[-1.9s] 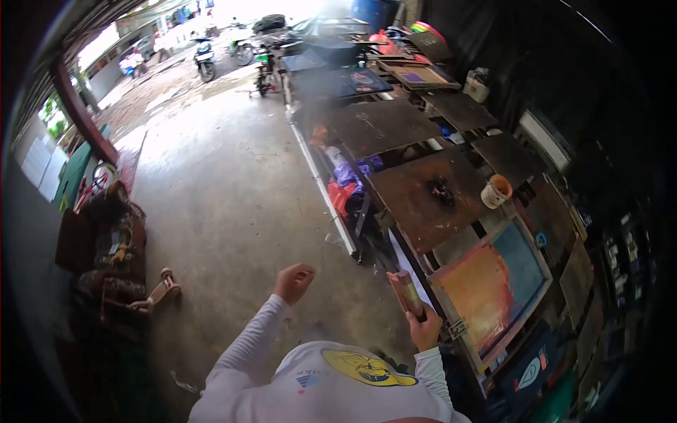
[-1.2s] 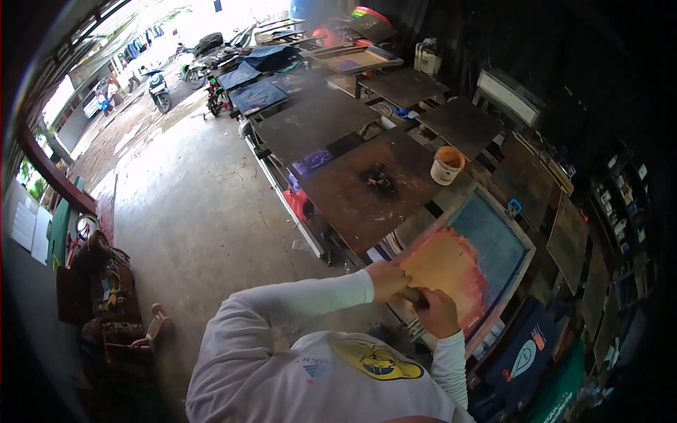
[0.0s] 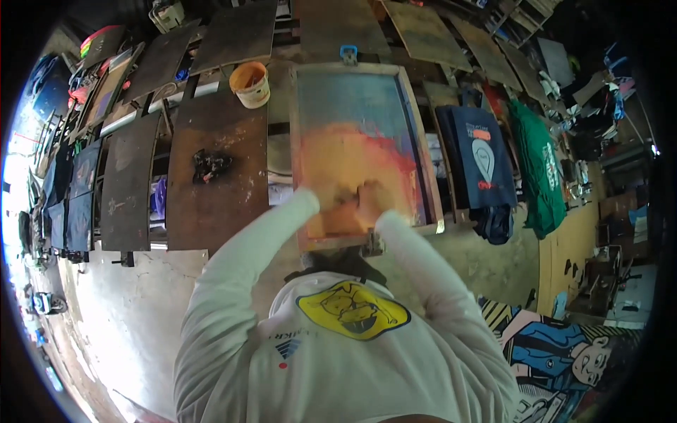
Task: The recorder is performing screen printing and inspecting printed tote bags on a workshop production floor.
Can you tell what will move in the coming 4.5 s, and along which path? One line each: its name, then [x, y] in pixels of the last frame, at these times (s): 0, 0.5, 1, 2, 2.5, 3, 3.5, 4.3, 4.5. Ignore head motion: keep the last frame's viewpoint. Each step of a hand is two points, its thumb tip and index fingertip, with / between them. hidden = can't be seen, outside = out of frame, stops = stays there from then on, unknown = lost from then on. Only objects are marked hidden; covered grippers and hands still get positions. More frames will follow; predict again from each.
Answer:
wooden squeegee: [348, 197] [346, 144] [344, 173] [350, 221] [358, 208] [349, 208] [351, 202] [338, 155] [341, 172]
left hand: [340, 206]/[337, 193] [334, 152]/[337, 145] [332, 174]/[329, 162] [338, 221]/[332, 208] [341, 210]/[335, 197] [337, 206]/[333, 199] [337, 208]/[335, 199] [331, 168]/[322, 154] [335, 182]/[326, 169]
right hand: [358, 201]/[362, 194] [361, 151]/[361, 145] [356, 177]/[359, 170] [367, 219]/[366, 209] [380, 220]/[379, 207] [365, 219]/[354, 198] [360, 215]/[356, 197] [348, 162]/[344, 151] [355, 176]/[358, 171]

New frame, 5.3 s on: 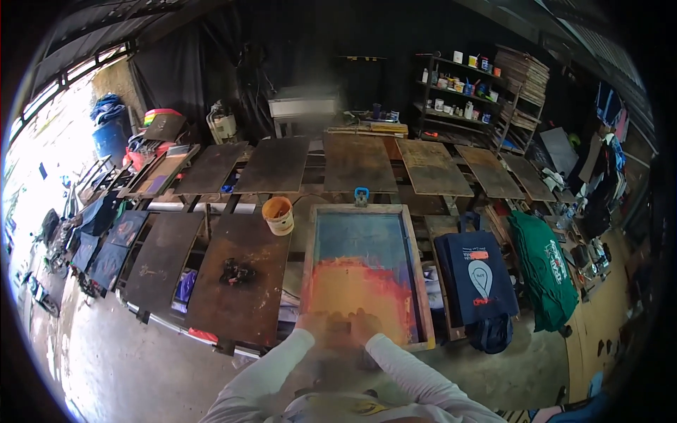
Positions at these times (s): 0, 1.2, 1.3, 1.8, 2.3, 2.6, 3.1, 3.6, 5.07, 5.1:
wooden squeegee: [338, 328] [331, 295] [333, 302] [350, 324] [321, 229] [307, 238] [304, 216] [342, 307] [365, 317] [370, 318]
left hand: [327, 330]/[326, 319] [320, 300]/[323, 284] [321, 307]/[322, 291] [338, 327]/[335, 310] [312, 235]/[311, 226] [301, 238]/[297, 230] [296, 220]/[295, 215] [331, 315]/[332, 295] [239, 339]/[240, 336] [248, 333]/[250, 330]
right hand: [350, 326]/[353, 321] [338, 299]/[345, 293] [340, 306]/[347, 300] [359, 322]/[366, 317] [332, 230]/[333, 229] [319, 237]/[320, 234] [314, 217]/[316, 217] [355, 311]/[357, 303] [354, 334]/[362, 329] [356, 333]/[365, 327]

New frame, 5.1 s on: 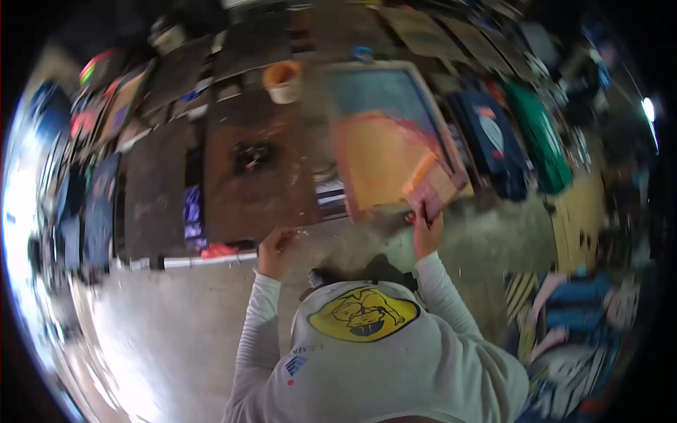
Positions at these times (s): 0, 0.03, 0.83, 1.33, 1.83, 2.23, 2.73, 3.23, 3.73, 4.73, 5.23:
wooden squeegee: [429, 186] [435, 187] [459, 156] [431, 158] [385, 162] [426, 164] [449, 161] [401, 157] [454, 167] [399, 160] [429, 164]
left hand: [296, 240]/[295, 235] [307, 229]/[306, 224] [412, 168]/[408, 165] [419, 149]/[429, 148] [377, 153]/[386, 151] [418, 152]/[421, 151] [441, 151]/[446, 152] [397, 152]/[403, 149] [446, 157]/[446, 154] [395, 152]/[395, 148] [420, 156]/[420, 153]
right hand: [421, 206]/[426, 200] [425, 204]/[430, 197] [460, 169]/[460, 170] [436, 169]/[437, 172] [390, 178]/[391, 180] [425, 171]/[427, 177] [447, 171]/[450, 178] [401, 170]/[406, 176] [452, 176]/[457, 180] [400, 171]/[406, 177] [431, 174]/[437, 176]

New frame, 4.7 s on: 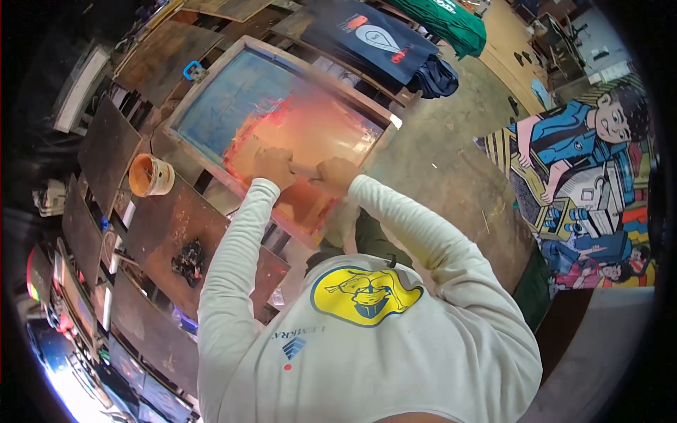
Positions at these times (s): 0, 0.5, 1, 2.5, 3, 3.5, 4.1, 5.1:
wooden squeegee: [304, 171] [335, 142] [312, 171] [294, 200] [278, 207] [314, 224] [294, 183] [287, 188]
left hand: [293, 168]/[290, 163] [319, 143]/[317, 139] [299, 164]/[301, 159] [273, 197]/[274, 191] [267, 225]/[259, 214] [306, 244]/[296, 240] [298, 199]/[275, 185] [282, 205]/[270, 190]
right hand: [315, 183]/[325, 177] [345, 152]/[353, 144] [326, 182]/[332, 179] [307, 211]/[315, 202] [292, 203]/[291, 192] [328, 219]/[321, 206] [308, 180]/[286, 169] [298, 176]/[296, 173]

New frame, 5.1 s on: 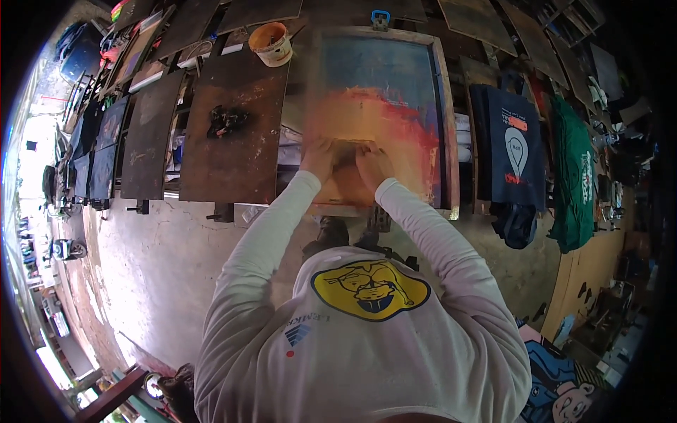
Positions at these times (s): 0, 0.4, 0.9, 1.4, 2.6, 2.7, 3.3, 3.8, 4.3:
wooden squeegee: [346, 153] [351, 184] [356, 152] [355, 142] [350, 187] [352, 195] [351, 142] [347, 177] [351, 198]
left hand: [329, 159]/[335, 141] [335, 191]/[338, 173] [340, 159]/[343, 146] [337, 153]/[341, 130] [338, 187]/[338, 174] [341, 198]/[340, 183] [337, 140]/[342, 130] [337, 177]/[336, 169] [337, 199]/[340, 189]
right hand: [361, 155]/[363, 153] [366, 192]/[367, 188] [364, 155]/[362, 140] [368, 153]/[361, 129] [365, 196]/[361, 181] [366, 202]/[363, 188] [366, 150]/[365, 141] [362, 186]/[361, 175] [368, 210]/[370, 200]

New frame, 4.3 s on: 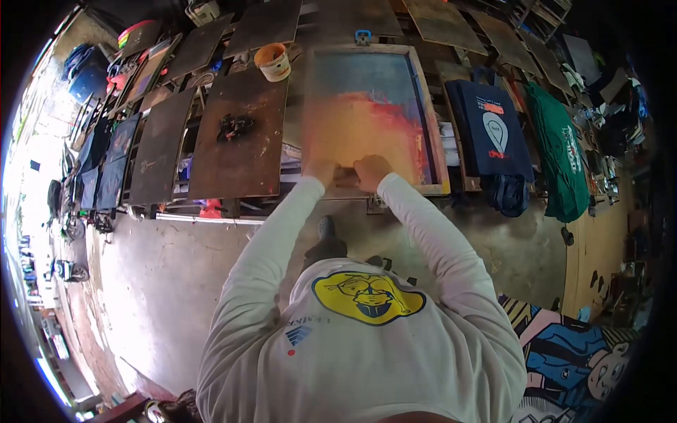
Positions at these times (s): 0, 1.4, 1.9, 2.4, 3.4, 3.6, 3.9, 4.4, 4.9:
wooden squeegee: [345, 176] [347, 133] [337, 126] [337, 154] [342, 116] [345, 105] [337, 129] [337, 163] [341, 99]
left hand: [332, 180]/[334, 172] [333, 137]/[341, 122] [322, 129]/[324, 118] [323, 160]/[325, 147] [330, 113]/[335, 102] [336, 104]/[341, 94] [324, 129]/[326, 119] [326, 168]/[327, 155] [335, 102]/[334, 92]
right hand: [361, 182]/[362, 173] [354, 138]/[358, 122] [348, 129]/[346, 125] [346, 157]/[346, 145] [349, 127]/[351, 109] [354, 114]/[356, 104] [350, 135]/[348, 129] [352, 168]/[352, 161] [355, 104]/[354, 99]

